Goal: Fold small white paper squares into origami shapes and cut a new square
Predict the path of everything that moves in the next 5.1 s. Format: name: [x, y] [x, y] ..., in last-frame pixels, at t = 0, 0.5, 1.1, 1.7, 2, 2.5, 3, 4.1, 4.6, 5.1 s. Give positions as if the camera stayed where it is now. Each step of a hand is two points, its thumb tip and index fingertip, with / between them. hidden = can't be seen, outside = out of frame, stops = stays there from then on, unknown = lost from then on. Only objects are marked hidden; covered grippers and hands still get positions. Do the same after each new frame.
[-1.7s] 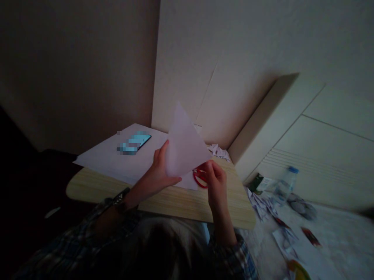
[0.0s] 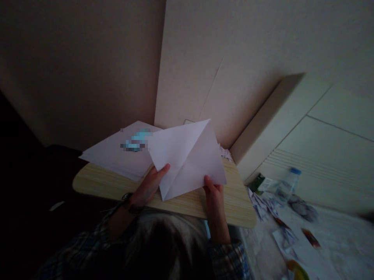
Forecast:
white paper square: [188, 158] [191, 167] [192, 165] [193, 166] [193, 166] [191, 174] [185, 178] [182, 172] [190, 168] [203, 174]
left hand: [174, 163]/[174, 162] [178, 167]/[177, 166] [176, 167]/[177, 166] [175, 166]/[176, 165] [176, 166]/[174, 162] [185, 183]/[194, 171] [190, 191]/[194, 179] [169, 177]/[170, 175] [170, 167]/[173, 149] [178, 179]/[181, 170]
right hand: [207, 176]/[207, 168] [214, 157]/[212, 153] [214, 158]/[214, 155] [215, 161]/[214, 157] [216, 162]/[215, 158] [209, 170]/[207, 166] [197, 171]/[193, 159] [182, 188]/[171, 172] [196, 172]/[195, 165] [205, 177]/[208, 172]

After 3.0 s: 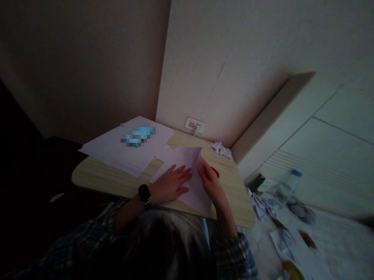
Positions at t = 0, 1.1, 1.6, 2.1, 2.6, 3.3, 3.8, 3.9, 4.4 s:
white paper square: [186, 175] [183, 169] [192, 165] [205, 171] [208, 174] [209, 176] [206, 176] [207, 175] [209, 173]
left hand: [190, 189]/[194, 177] [169, 174]/[171, 172] [171, 164]/[175, 145] [179, 176]/[182, 167] [180, 177]/[181, 170] [179, 177]/[180, 173] [176, 175]/[176, 179] [175, 176]/[176, 178] [178, 180]/[178, 177]
right hand: [198, 169]/[194, 156] [182, 185]/[172, 169] [197, 169]/[196, 163] [206, 175]/[209, 170] [208, 177]/[212, 170] [207, 179]/[213, 171] [212, 178]/[213, 170] [216, 174]/[214, 168] [213, 173]/[218, 166]

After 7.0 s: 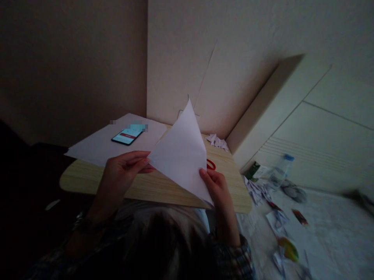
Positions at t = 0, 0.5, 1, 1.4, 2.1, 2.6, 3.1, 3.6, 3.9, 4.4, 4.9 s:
white paper square: [183, 153] [178, 146] [175, 143] [189, 162] [189, 161] [191, 158] [192, 160] [194, 160] [189, 157] [181, 156] [178, 155]
left hand: [153, 159]/[149, 155] [146, 156]/[143, 150] [147, 156]/[143, 150] [153, 163]/[153, 160] [147, 157]/[158, 156] [155, 155]/[156, 155] [163, 168]/[160, 160] [163, 166]/[160, 163] [156, 162]/[153, 163] [148, 157]/[145, 161] [143, 156]/[140, 158]
right hand: [198, 168]/[202, 185] [198, 172]/[199, 181] [200, 172]/[202, 180] [203, 157]/[205, 159] [213, 153]/[207, 147] [203, 161]/[202, 158] [203, 161]/[201, 160] [205, 163]/[201, 165] [202, 162]/[198, 169] [196, 166]/[199, 180] [193, 171]/[202, 182]

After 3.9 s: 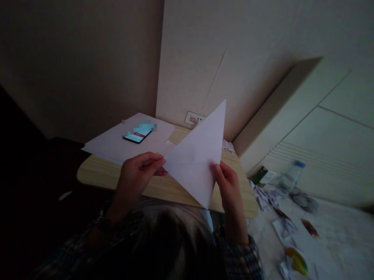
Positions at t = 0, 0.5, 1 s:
white paper square: [199, 158] [191, 156] [188, 155]
left hand: [167, 161]/[164, 162] [160, 155]/[157, 159] [155, 154]/[153, 156]
right hand: [211, 163]/[207, 170] [206, 167]/[207, 181] [202, 172]/[210, 183]

